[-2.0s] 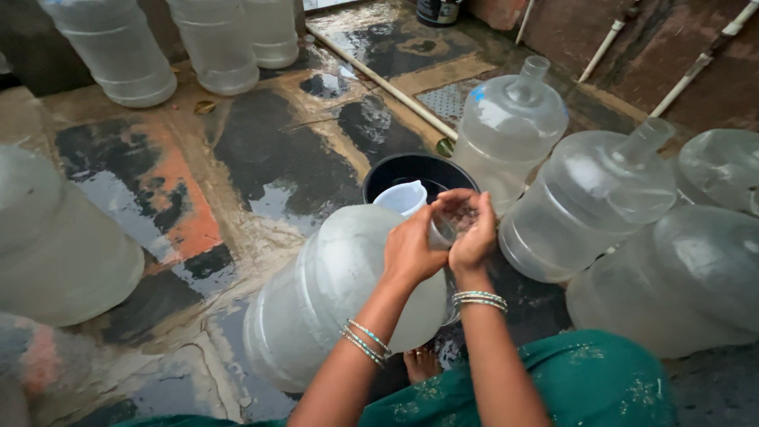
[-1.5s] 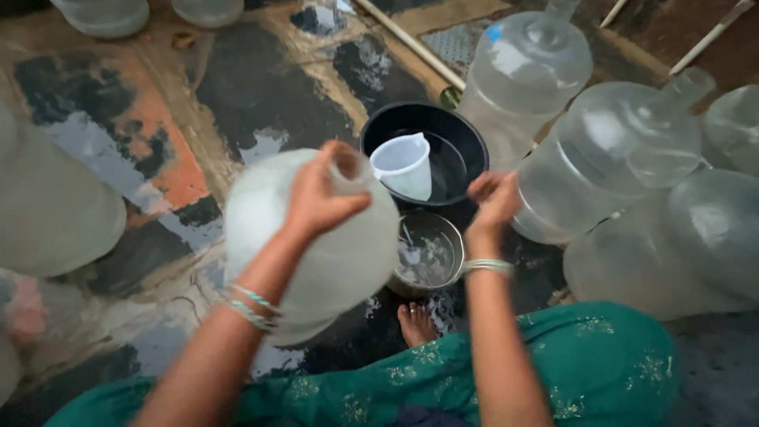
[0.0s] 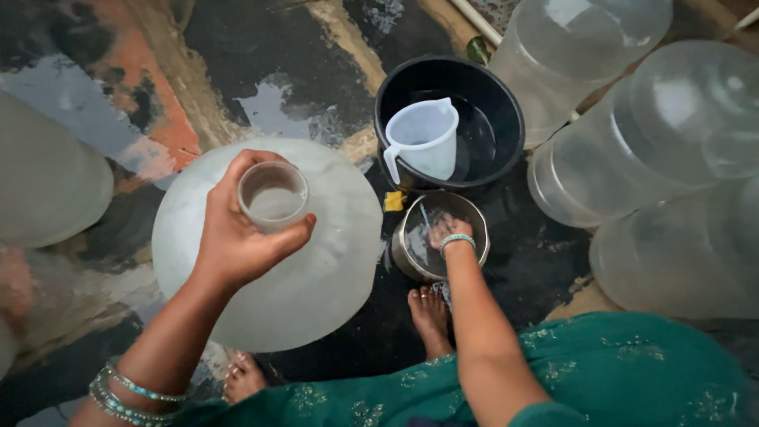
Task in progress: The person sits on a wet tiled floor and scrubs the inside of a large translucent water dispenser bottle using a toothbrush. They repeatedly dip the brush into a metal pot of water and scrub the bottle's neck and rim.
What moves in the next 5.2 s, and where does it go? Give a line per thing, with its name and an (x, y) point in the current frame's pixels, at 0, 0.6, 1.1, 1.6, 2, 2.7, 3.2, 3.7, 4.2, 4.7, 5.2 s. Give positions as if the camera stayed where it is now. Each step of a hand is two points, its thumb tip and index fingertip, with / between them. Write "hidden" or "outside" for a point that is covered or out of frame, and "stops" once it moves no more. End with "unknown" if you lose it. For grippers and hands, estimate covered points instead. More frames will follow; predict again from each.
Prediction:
large translucent water dispenser bottle: (269, 246) (268, 246) (273, 247) (269, 253) (274, 239) (279, 231) (285, 250) (328, 250) (345, 264) stops
handful of small gravel: hidden hidden hidden hidden hidden hidden (433, 231) (446, 234) (511, 171) (505, 169) (515, 155)
left hand: (308, 218)/(286, 175) (299, 219)/(278, 178) (306, 217)/(285, 175) (315, 217)/(293, 175) (311, 215)/(290, 174) (313, 214)/(294, 175) (334, 216)/(314, 176) (415, 208)/(399, 163) (465, 223)/(457, 177) (494, 229)/(469, 178) (479, 222)/(466, 175)
right hand: (455, 214)/(441, 207) (442, 203)/(429, 190) (478, 199)/(474, 190) (466, 209)/(458, 213) (403, 245)/(407, 251) (402, 254)/(404, 261) (441, 209)/(431, 218) (449, 213)/(441, 210) (541, 151)/(530, 142) (562, 134)/(523, 128) (546, 134)/(531, 124)

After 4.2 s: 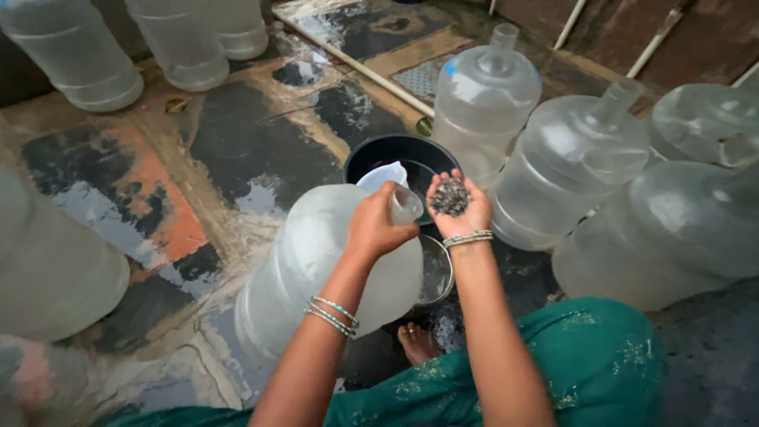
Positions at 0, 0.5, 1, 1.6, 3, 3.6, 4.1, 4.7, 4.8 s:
large translucent water dispenser bottle: (332, 270) (334, 274) (331, 275) (309, 257) (259, 296) (259, 306) (240, 332) (209, 350) (214, 358)
purple and teal toothbrush: (400, 255) (400, 255) (400, 255) (400, 255) (411, 236) (288, 130) (217, 266) (193, 308) (193, 322)
handful of small gravel: (449, 197) (435, 189) (445, 183) hidden hidden hidden hidden hidden hidden
left hand: (412, 227)/(402, 198) (434, 230)/(411, 199) (423, 226)/(408, 197) (361, 225)/(350, 195) (275, 226)/(259, 222) (277, 251)/(236, 220) (256, 291)/(228, 250) (233, 336)/(216, 283) (240, 345)/(222, 299)
right hand: (466, 180)/(457, 175) (463, 160)/(439, 161) (462, 166)/(450, 160) (413, 265)/(419, 263) (403, 231)/(411, 226) (305, 101)/(310, 96) (197, 243)/(205, 234) (184, 288)/(186, 285) (178, 299)/(180, 297)

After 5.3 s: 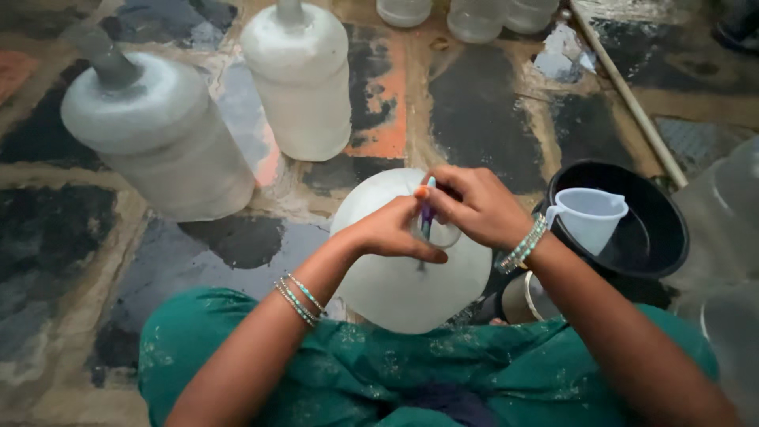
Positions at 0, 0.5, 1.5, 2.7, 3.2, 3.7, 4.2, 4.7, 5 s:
large translucent water dispenser bottle: (410, 250) (410, 241) (403, 240) (410, 238) (417, 238) (426, 239) (427, 238) (430, 233) (425, 227)
purple and teal toothbrush: (427, 221) (458, 187) (437, 172) (494, 165) (505, 165) (519, 170) (504, 176) (497, 159) (455, 197)
left hand: (440, 258)/(446, 215) (439, 243)/(453, 201) (446, 186)/(453, 187) (456, 216)/(463, 195) (460, 230)/(461, 196) (461, 239)/(465, 205) (459, 243)/(468, 205) (461, 227)/(459, 175) (451, 237)/(463, 180)
right hand: (427, 188)/(427, 195) (482, 140)/(467, 159) (482, 157)/(465, 132) (528, 129)/(506, 146) (552, 118)/(526, 141) (547, 125)/(525, 148) (531, 134)/(512, 158) (545, 103)/(524, 125) (475, 154)/(467, 166)

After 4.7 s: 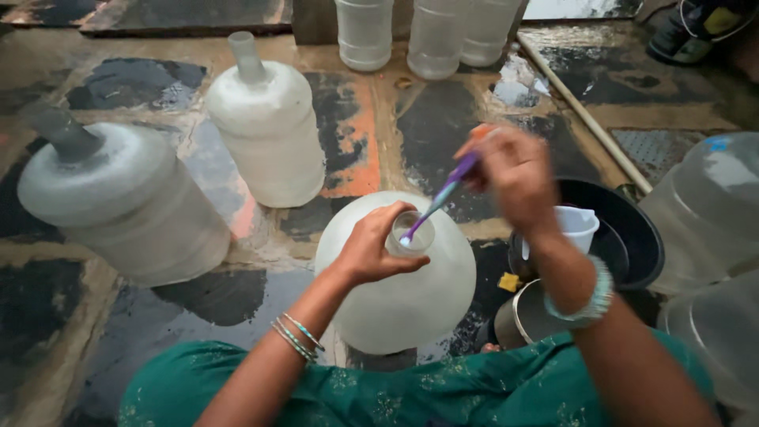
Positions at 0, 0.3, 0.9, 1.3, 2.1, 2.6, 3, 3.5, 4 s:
purple and teal toothbrush: (445, 193) (414, 233) (410, 232) (413, 227) (431, 209) (423, 228) (411, 244) (415, 239) (429, 217)
left hand: (424, 261)/(415, 211) (415, 273)/(420, 215) (408, 268)/(421, 221) (417, 271)/(425, 217) (420, 274)/(427, 224) (419, 278)/(427, 229) (417, 277)/(424, 223) (423, 283)/(426, 227) (423, 272)/(423, 226)
right hand: (477, 139)/(462, 160) (424, 191)/(420, 202) (422, 193)/(419, 200) (425, 193)/(422, 198) (448, 160)/(442, 170) (444, 187)/(440, 202) (408, 214)/(411, 220) (405, 196)/(410, 212) (445, 189)/(429, 208)

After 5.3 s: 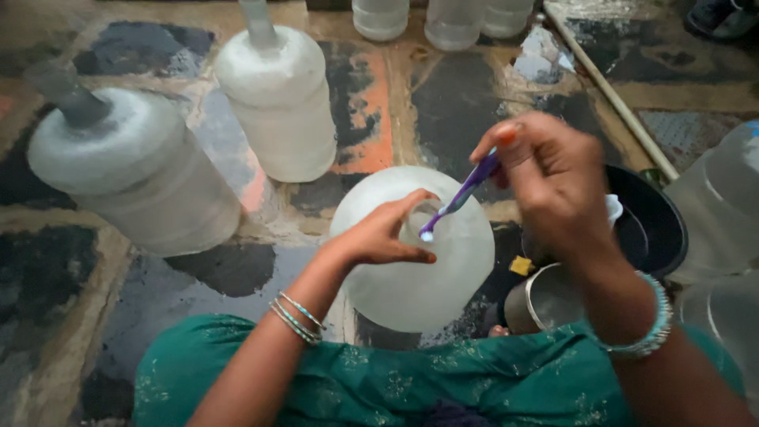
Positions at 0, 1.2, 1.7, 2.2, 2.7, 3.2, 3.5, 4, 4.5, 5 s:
purple and teal toothbrush: (467, 187) (444, 217) (440, 225) (449, 218) (457, 213) (476, 203) (459, 211) (456, 204) (450, 215) (451, 218)
right hand: (499, 145)/(479, 165) (461, 182)/(454, 194) (446, 195)/(439, 195) (456, 187)/(454, 195) (477, 177)/(468, 183) (501, 165)/(491, 184) (478, 171)/(467, 182) (473, 165)/(466, 173) (463, 185)/(455, 187) (464, 189)/(453, 192)

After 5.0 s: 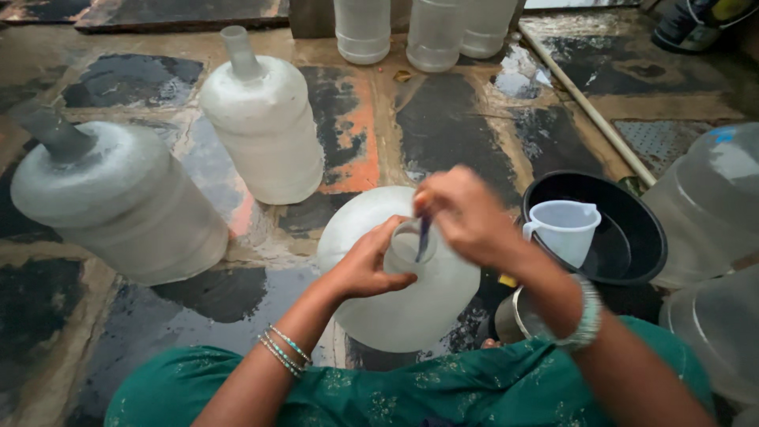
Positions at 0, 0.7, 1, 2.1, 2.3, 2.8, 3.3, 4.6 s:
large translucent water dispenser bottle: (398, 268) (397, 267) (395, 265) (399, 271) (397, 270) (398, 272) (396, 270) (385, 285)
purple and teal toothbrush: (425, 232) (445, 226) (421, 236) (412, 252) (449, 228) (442, 233) (441, 231) (423, 243)
left hand: (413, 279)/(417, 225) (409, 279)/(415, 226) (423, 273)/(410, 211) (412, 287)/(422, 219) (409, 285)/(423, 227) (411, 288)/(428, 232) (408, 285)/(422, 228) (409, 294)/(422, 245)
right hand: (435, 204)/(425, 208) (454, 193)/(456, 215) (413, 208)/(419, 217) (406, 209)/(408, 219) (473, 182)/(466, 201) (462, 195)/(455, 213) (460, 196)/(448, 207) (432, 207)/(430, 214)

